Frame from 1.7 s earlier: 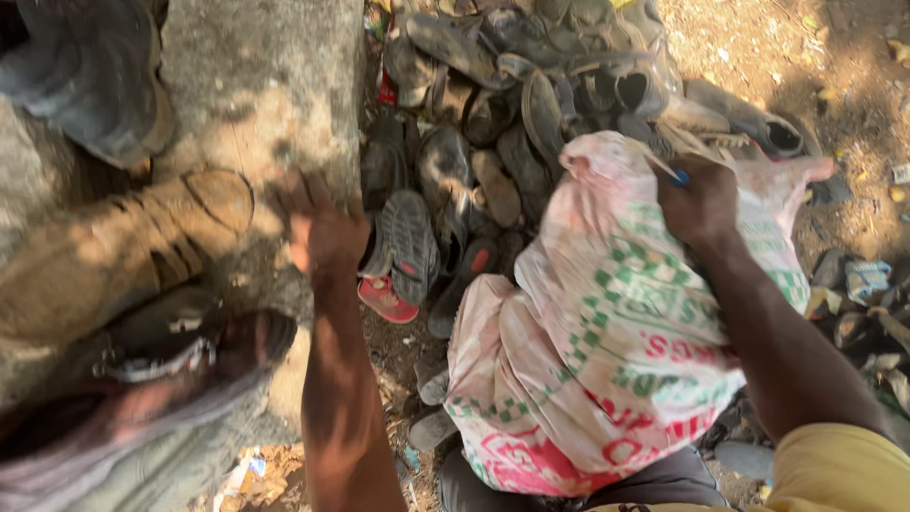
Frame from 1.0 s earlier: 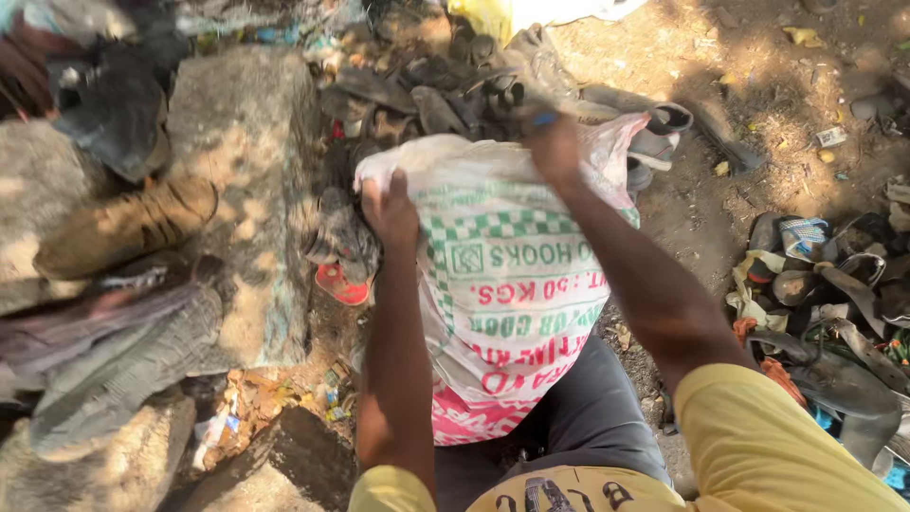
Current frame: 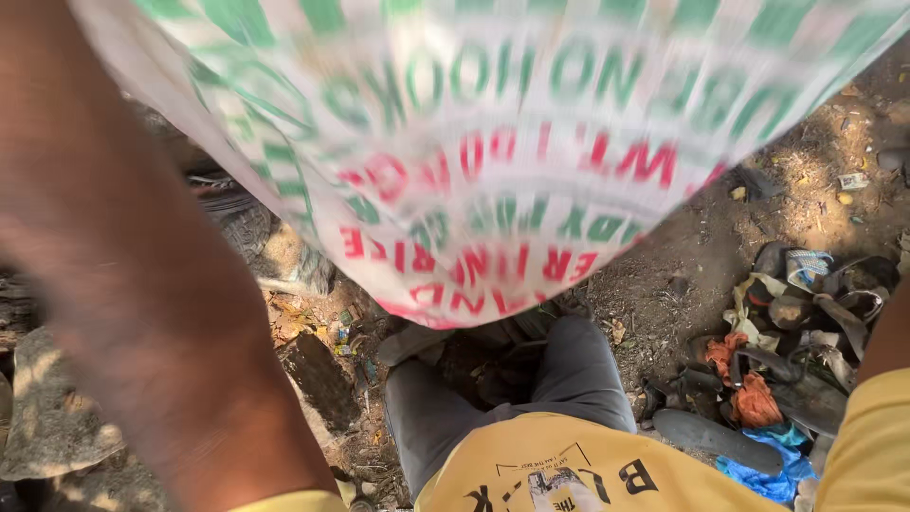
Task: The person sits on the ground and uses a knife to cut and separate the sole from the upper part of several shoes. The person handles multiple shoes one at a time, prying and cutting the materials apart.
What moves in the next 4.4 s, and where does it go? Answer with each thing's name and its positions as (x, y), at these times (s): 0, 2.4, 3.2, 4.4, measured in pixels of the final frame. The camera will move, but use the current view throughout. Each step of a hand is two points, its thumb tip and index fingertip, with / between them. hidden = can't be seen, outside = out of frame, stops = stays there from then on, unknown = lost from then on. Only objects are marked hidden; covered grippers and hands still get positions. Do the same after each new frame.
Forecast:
white printed rice sack: (483, 142) (226, 170) (86, 382) hidden
blue-handled knife: hidden (436, 128) (319, 343) hidden
left hand: (260, 253)/(236, 251) outside (130, 416)/(156, 377) (382, 324)/(384, 321)
right hand: (797, 45)/(796, 55) (423, 176)/(440, 130) (335, 358)/(316, 315) unknown

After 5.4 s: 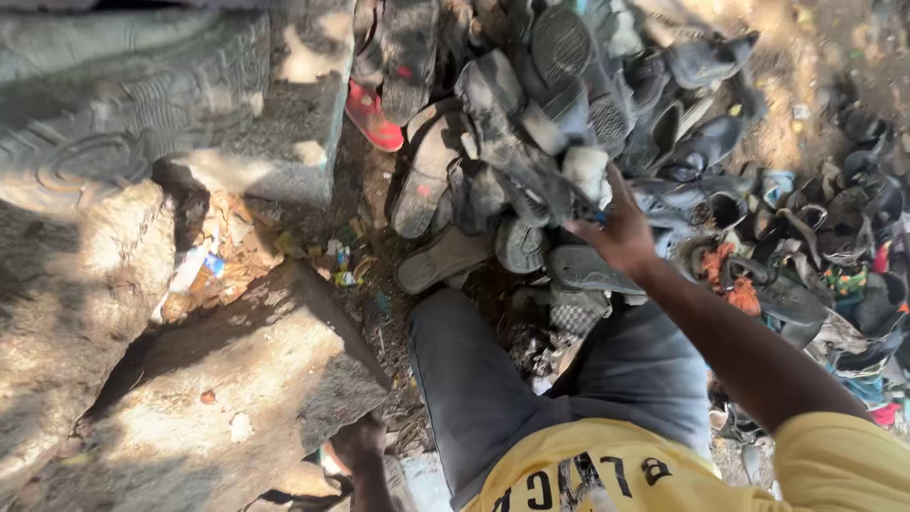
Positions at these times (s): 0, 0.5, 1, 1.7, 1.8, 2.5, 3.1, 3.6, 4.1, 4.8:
blue-handled knife: (591, 213) (566, 194) (559, 253) (552, 325) (552, 319) (526, 310) (591, 401) (607, 342) (773, 368) (554, 392)
white strap sneaker: (586, 174) (585, 153) (569, 224) (549, 317) (565, 320) (559, 301) (633, 429) (573, 325) (683, 248) (694, 228)
dark grey slip-on shoe: hidden hidden hidden (466, 312) (466, 312) (466, 312) (502, 348) (443, 286) (483, 312) (498, 317)
left hand: (370, 399)/(360, 411) (345, 401)/(323, 406) (330, 399)/(293, 394) (341, 446)/(314, 433) (348, 442)/(317, 427) (319, 391)/(291, 366) outside/(410, 490) (449, 331)/(421, 328) (498, 358)/(489, 324) (526, 383)/(521, 342)
right hand: (575, 222)/(625, 163) (554, 205)/(617, 163) unknown

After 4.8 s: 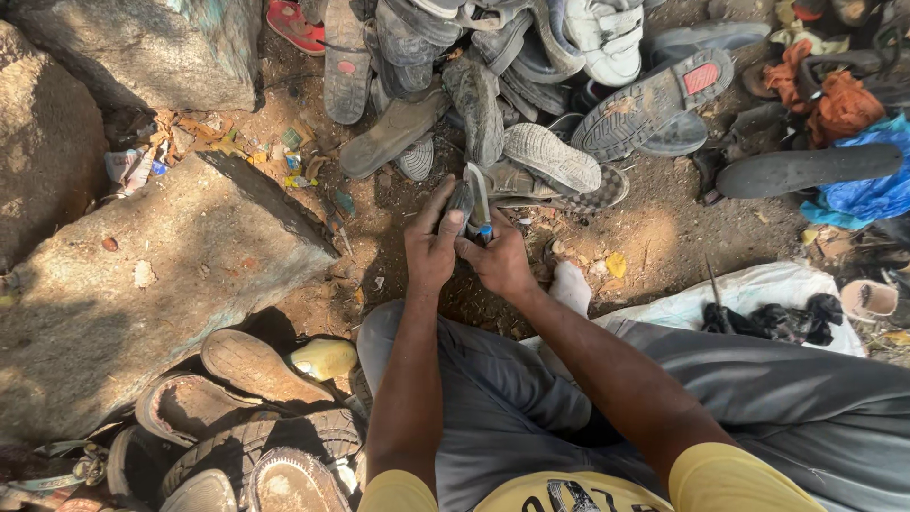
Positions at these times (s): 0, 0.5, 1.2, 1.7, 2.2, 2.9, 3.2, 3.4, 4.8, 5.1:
blue-handled knife: (481, 206) (590, 223) (651, 261) (651, 261) (651, 261) (651, 261) (651, 261) (651, 261) hidden (661, 208)
dark grey slip-on shoe: (461, 206) (454, 225) (493, 230) (470, 238) (458, 211) (407, 196) (447, 219) (479, 236) hidden hidden
dark grey shoe upper: hidden hidden hidden hidden hidden (593, 258) outside hidden hidden hidden
left hand: (457, 211)/(448, 183) (437, 199)/(446, 178) (488, 233)/(498, 209) (432, 210)/(449, 215) (439, 151)/(440, 185) (336, 151)/(341, 166) (357, 199)/(375, 198) (378, 222)/(401, 217) (473, 222)/(460, 226) (517, 224)/(513, 214)
right hand: (457, 243)/(462, 221) (578, 235)/(582, 215) (500, 245)/(511, 196) (496, 264)/(504, 229) (472, 229)/(492, 251) (628, 280)/(625, 275) outside/(906, 148) (589, 228)/(583, 221) (637, 237)/(652, 226) (636, 246)/(658, 209)

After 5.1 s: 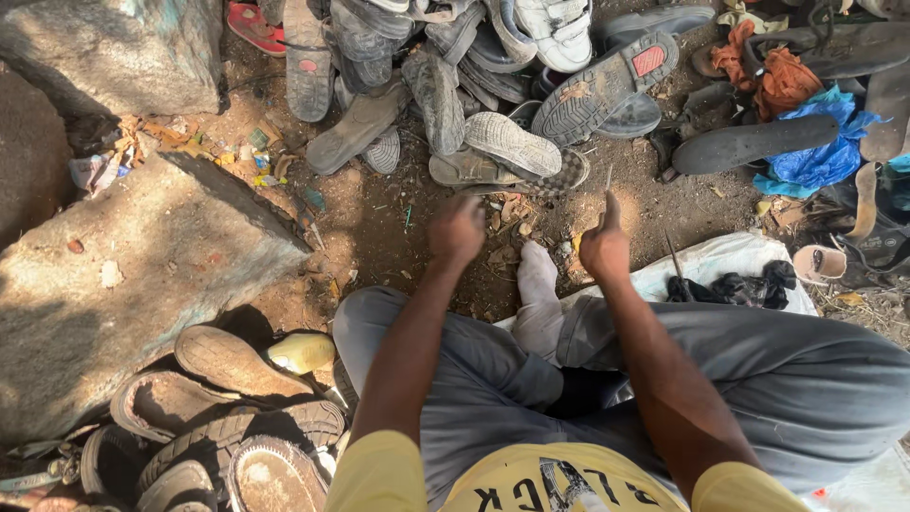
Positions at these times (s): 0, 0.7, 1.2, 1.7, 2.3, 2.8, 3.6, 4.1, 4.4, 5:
blue-handled knife: (609, 192) (580, 224) (498, 179) (490, 147) (471, 141) (495, 147) (491, 121) (500, 150) (531, 219) (471, 200)
tan strapped sandal: (472, 171) (472, 171) (472, 171) (472, 171) (472, 171) (472, 171) (472, 171) (443, 211) (437, 210) (420, 228)
shoe with cream ribbed sole: (512, 145) (422, 99) hidden hidden hidden hidden hidden hidden hidden hidden
shoe with checkered sole: (564, 172) (424, 178) (297, 184) (347, 144) (266, 168) stops
small grey ankle boot: hidden (455, 169) (455, 169) (443, 163) (268, 84) stops
dusty grey worn shoe: (435, 102) (435, 102) (435, 102) (435, 102) (435, 102) (409, 104) (247, 126) (253, 134) stops
left hand: (477, 213)/(474, 204) (372, 133)/(356, 141) (347, 187)/(351, 195) (393, 183)/(388, 185) (379, 163)/(348, 153) (405, 146)/(374, 134) (326, 149)/(290, 147) (422, 220)/(407, 208) (456, 215)/(461, 174) (476, 230)/(465, 207)
right hand: (591, 230)/(610, 194) (573, 251)/(598, 213) (493, 209)/(505, 195) (469, 172)/(485, 170) (472, 177)/(486, 157) (534, 170)/(533, 162) (498, 170)/(508, 169) (499, 179)/(507, 185) (529, 242)/(528, 247) (483, 230)/(478, 229)

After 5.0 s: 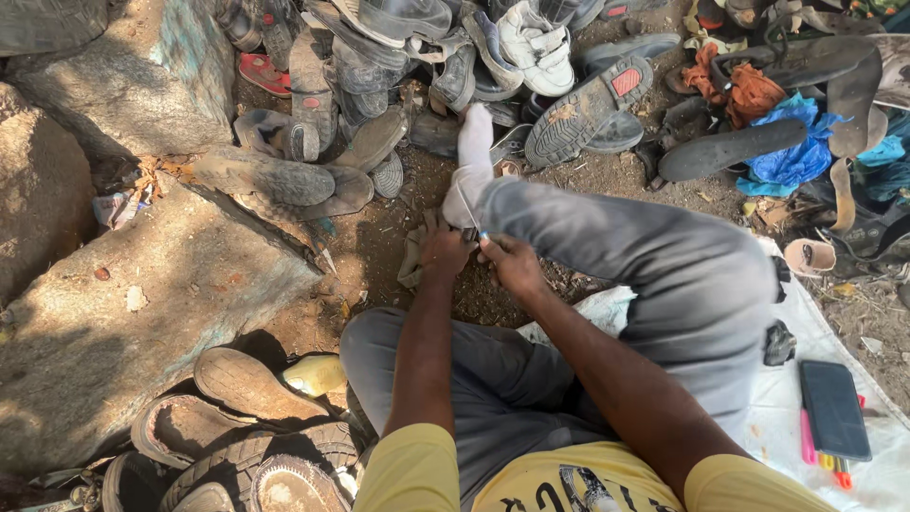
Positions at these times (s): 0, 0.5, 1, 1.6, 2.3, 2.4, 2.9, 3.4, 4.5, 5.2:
blue-handled knife: (472, 216) (482, 236) (495, 245) (493, 238) (482, 246) (481, 250) (478, 259) (460, 234) (448, 253) (482, 234)
tan strapped sandal: (424, 249) (425, 250) (441, 244) (440, 245) (431, 249) (434, 254) (438, 252) (442, 244) (442, 250) (448, 253)
left hand: (478, 246)/(466, 226) (470, 249)/(454, 221) (459, 234)/(448, 223) (464, 232)/(455, 233) (453, 234)/(447, 240) (453, 233)/(449, 239) (450, 217)/(445, 232) (395, 211)/(406, 228) (375, 221)/(390, 237) (454, 270)/(453, 236)
right hand: (486, 244)/(480, 244) (498, 261)/(500, 266) (504, 263)/(507, 246) (513, 253)/(506, 241) (495, 258)/(489, 252) (493, 257)/(488, 250) (486, 274)/(484, 259) (475, 253)/(472, 234) (464, 269)/(467, 262) (495, 258)/(494, 240)

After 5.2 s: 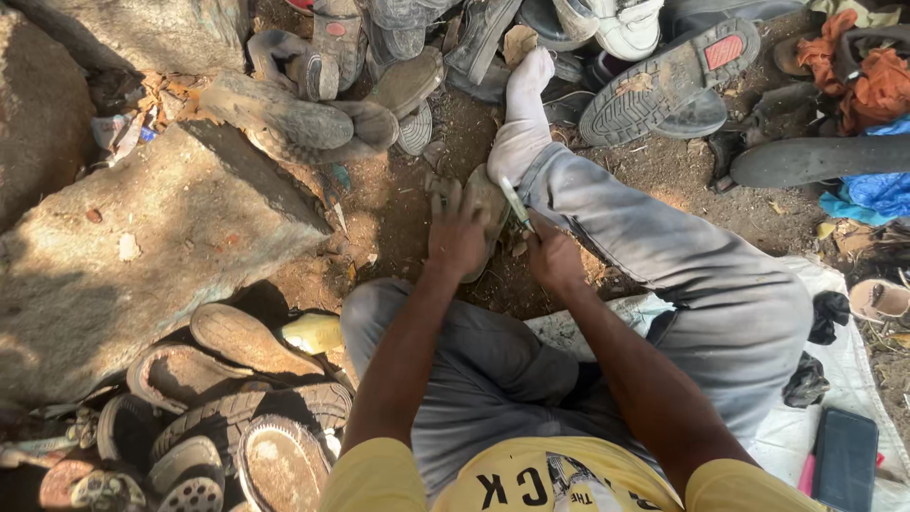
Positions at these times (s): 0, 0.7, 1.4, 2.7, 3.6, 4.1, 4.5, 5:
blue-handled knife: (516, 203) (515, 230) (506, 236) (482, 215) (477, 242) (520, 232) (521, 217) (865, 193)
tan strapped sandal: (476, 220) (472, 196) (475, 200) (481, 197) (491, 196) stops
tan sandal straps: hidden hidden hidden (424, 195) (411, 201) (420, 191) (494, 265) hidden
left hand: (480, 236)/(485, 200) (476, 226)/(473, 199) (474, 221)/(474, 219) (461, 210)/(452, 204) (434, 206)/(425, 214) (456, 199)/(439, 202) (487, 236)/(485, 224) (493, 216)/(477, 224)
right hand: (526, 232)/(529, 212) (523, 250)/(521, 236) (511, 245)/(511, 237) (496, 236)/(491, 215) (501, 282)/(498, 253) (529, 267)/(531, 239) (508, 243)/(509, 239) (829, 170)/(835, 174)

